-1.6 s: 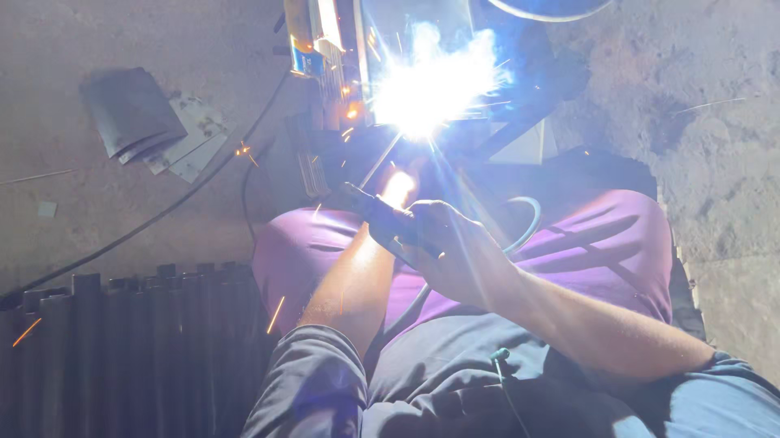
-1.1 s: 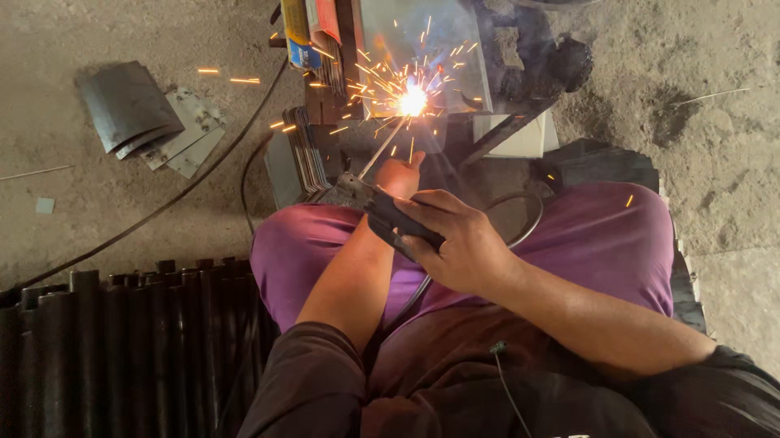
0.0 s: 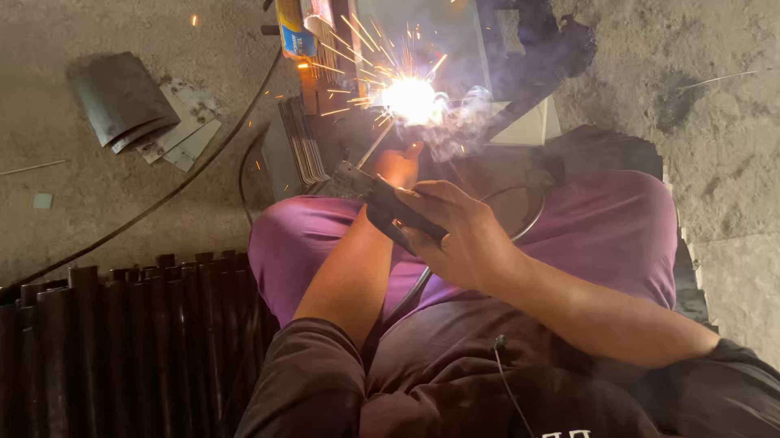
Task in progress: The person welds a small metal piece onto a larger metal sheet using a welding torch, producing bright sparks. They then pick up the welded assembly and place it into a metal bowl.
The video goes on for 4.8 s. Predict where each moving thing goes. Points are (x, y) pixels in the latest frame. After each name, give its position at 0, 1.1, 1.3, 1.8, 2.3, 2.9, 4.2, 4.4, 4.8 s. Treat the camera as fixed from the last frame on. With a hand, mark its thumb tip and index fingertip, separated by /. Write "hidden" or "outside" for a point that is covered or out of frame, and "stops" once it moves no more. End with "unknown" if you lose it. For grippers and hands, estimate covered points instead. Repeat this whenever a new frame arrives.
welding electrode holder: (390, 204) (387, 198) (387, 191) (393, 204) (412, 185) (643, 128) (587, 132) (580, 130) (580, 128)
left hand: (419, 143)/(409, 164) (418, 145)/(403, 164) (416, 143)/(398, 162) (419, 149)/(403, 165) (448, 162)/(424, 144) (435, 189)/(425, 131) (432, 192)/(417, 131) (432, 189)/(416, 127) (427, 187)/(416, 128)
right hand: (407, 236)/(415, 195) (402, 222)/(400, 184) (409, 221)/(403, 182) (409, 229)/(403, 194) (430, 206)/(444, 164) (603, 155)/(643, 115) (551, 166)/(583, 125) (545, 167)/(600, 110) (545, 167)/(598, 111)

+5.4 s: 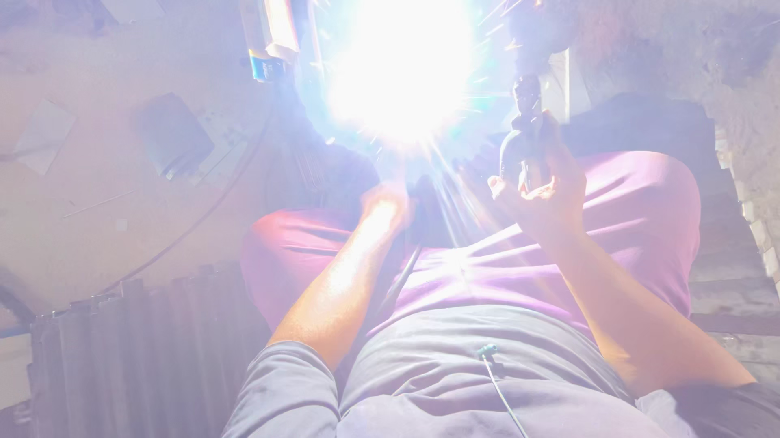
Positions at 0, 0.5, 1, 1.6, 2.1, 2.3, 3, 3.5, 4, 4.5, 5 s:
welding electrode holder: (528, 134) (524, 134) (525, 134) (525, 137) (576, 110) (565, 105) (368, 187) (342, 183) (353, 173) (340, 165) (340, 163)
left hand: (413, 199)/(395, 145) (414, 201)/(394, 147) (416, 200)/(392, 146) (416, 200)/(393, 146) (425, 184)/(396, 154) (405, 161)/(399, 156) (396, 148)/(406, 157) (424, 163)/(421, 169) (428, 172)/(428, 171) (425, 174)/(429, 167) (422, 167)/(431, 162)
right hand: (495, 178)/(536, 115) (493, 180)/(537, 107) (495, 180)/(539, 108) (494, 182)/(533, 108) (522, 146)/(575, 89) (519, 142)/(576, 71) (392, 237)/(381, 168) (371, 229)/(343, 167) (374, 221)/(377, 160) (361, 225)/(348, 155) (360, 224)/(352, 152)

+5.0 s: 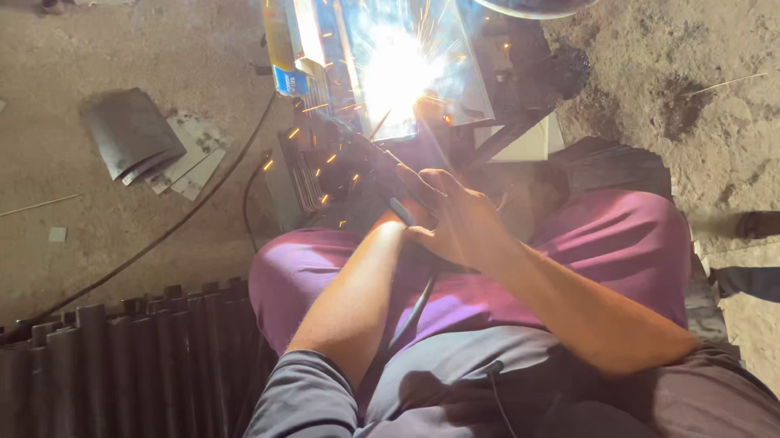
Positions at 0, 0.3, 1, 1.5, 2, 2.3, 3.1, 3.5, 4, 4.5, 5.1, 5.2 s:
welding electrode holder: (391, 175) (393, 176) (399, 175) (390, 206) (393, 205) (394, 200) (392, 193) (392, 181) (393, 175) (572, 112) (531, 130) (529, 131)
left hand: (441, 184)/(447, 180) (442, 195)/(445, 182) (442, 190)/(441, 181) (444, 188)/(443, 175) (441, 187)/(439, 170) (440, 190)/(437, 170) (440, 193)/(435, 168) (442, 196)/(436, 169) (441, 207)/(435, 176) (430, 227)/(424, 176) (429, 219)/(420, 163) (427, 220)/(419, 164)
right hand: (403, 238)/(406, 166) (409, 236)/(402, 164) (412, 233)/(406, 157) (412, 254)/(393, 191) (415, 252)/(416, 200) (413, 252)/(405, 185) (407, 249)/(417, 187) (402, 244)/(400, 165) (406, 238)/(406, 152) (528, 160)/(563, 106) (495, 171)/(545, 114) (492, 170)/(544, 114)

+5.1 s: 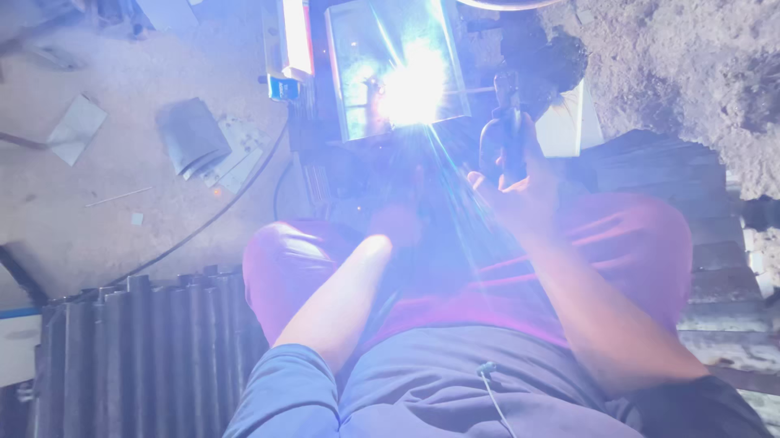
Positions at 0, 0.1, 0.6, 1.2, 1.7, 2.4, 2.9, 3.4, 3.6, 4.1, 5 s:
welding electrode holder: (508, 131) (507, 132) (506, 133) (508, 129) (508, 128) (497, 137) (516, 126) (551, 136) (542, 132) (529, 85) (492, 101)
metal sheet with small bracket: (396, 67) (396, 67) (396, 67) (396, 67) (396, 67) (396, 67) (396, 67) (381, 67) (380, 73) (413, 95) (416, 85)
left hand: (427, 221)/(415, 166) (424, 223)/(414, 167) (423, 222)/(410, 168) (421, 220)/(409, 164) (421, 222)/(408, 164) (419, 220)/(409, 176) (416, 170)/(421, 172) (380, 161)/(414, 161) (375, 168)/(410, 172) (328, 152)/(353, 172) (320, 140)/(327, 155)
right hand: (471, 174)/(524, 113) (470, 174)/(523, 113) (470, 175)/(520, 112) (474, 172)/(518, 112) (472, 173)/(510, 111) (466, 178)/(503, 111) (480, 168)/(528, 115) (557, 131)/(534, 137) (543, 134)/(534, 141) (511, 122)/(538, 70) (473, 138)/(502, 87)

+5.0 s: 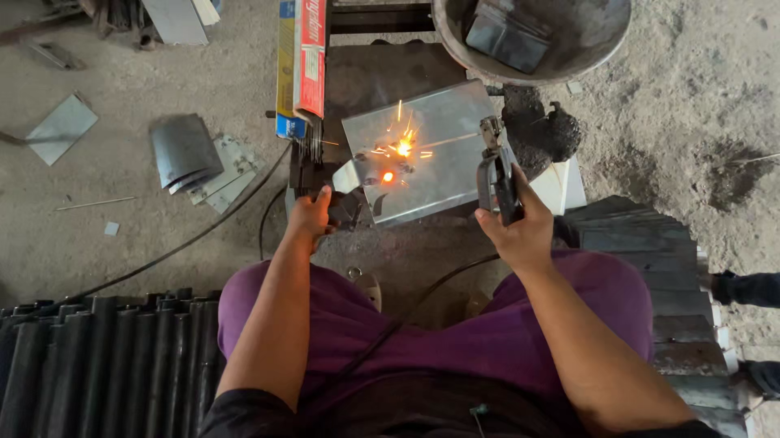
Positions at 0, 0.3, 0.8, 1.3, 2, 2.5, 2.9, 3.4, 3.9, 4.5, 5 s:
welding electrode holder: (500, 176) (501, 176) (502, 177) (502, 177) (501, 178) (499, 181) (578, 212) (673, 249) hidden hidden hidden
metal sheet with small bracket: (424, 151) (424, 151) (424, 151) (424, 151) (424, 151) (424, 151) (424, 151) (424, 151) (424, 151) (434, 150) (582, 148)
left hand: (327, 188)/(332, 202) (328, 187)/(332, 203) (331, 186)/(326, 207) (328, 189)/(324, 202) (330, 190)/(314, 203) (331, 191)/(327, 202) (336, 194)/(332, 203) (397, 287)/(387, 285) (337, 224)/(339, 227) (337, 159)/(342, 167) (467, 50)/(472, 76)
right hand: (479, 210)/(510, 164) (482, 210)/(510, 165) (488, 212)/(509, 165) (487, 212)/(508, 167) (486, 213)/(503, 174) (484, 214)/(497, 179) (490, 210)/(503, 183) (713, 239)/(659, 233) (651, 329)/(621, 332) (685, 294)/(682, 288) (657, 214)/(594, 215)

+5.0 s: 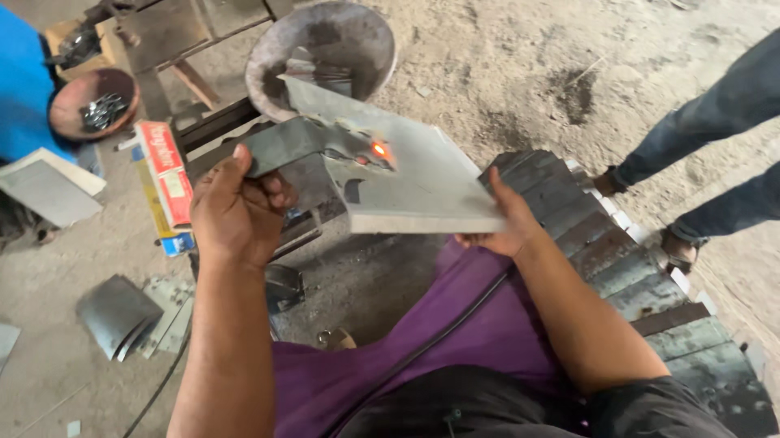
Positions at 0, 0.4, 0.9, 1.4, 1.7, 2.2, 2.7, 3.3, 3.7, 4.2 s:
metal sheet with small bracket: (396, 164) (529, 159) (510, 142) (447, 178) stops
plain metal sheet: (259, 334) (259, 334) (259, 334) (259, 334) (259, 334) (259, 334) (263, 338) (275, 328) (268, 332) (268, 330)
left hand: (241, 150)/(256, 167) (286, 177)/(321, 187) (244, 281)/(264, 280) (200, 296)/(216, 291) (166, 318)/(178, 309) (221, 379)/(230, 381) (279, 355)/(274, 365) (285, 347)/(284, 358) (272, 355)/(269, 360) (266, 355)/(263, 367)
right hand: (502, 176)/(460, 200) (599, 172)/(586, 168) (523, 122)/(520, 137) (451, 175)/(457, 185) (471, 191)/(478, 194) (455, 256)/(459, 243) (479, 295)/(485, 268) (461, 306)/(462, 280) (462, 313)/(465, 289) (464, 309)/(466, 281)

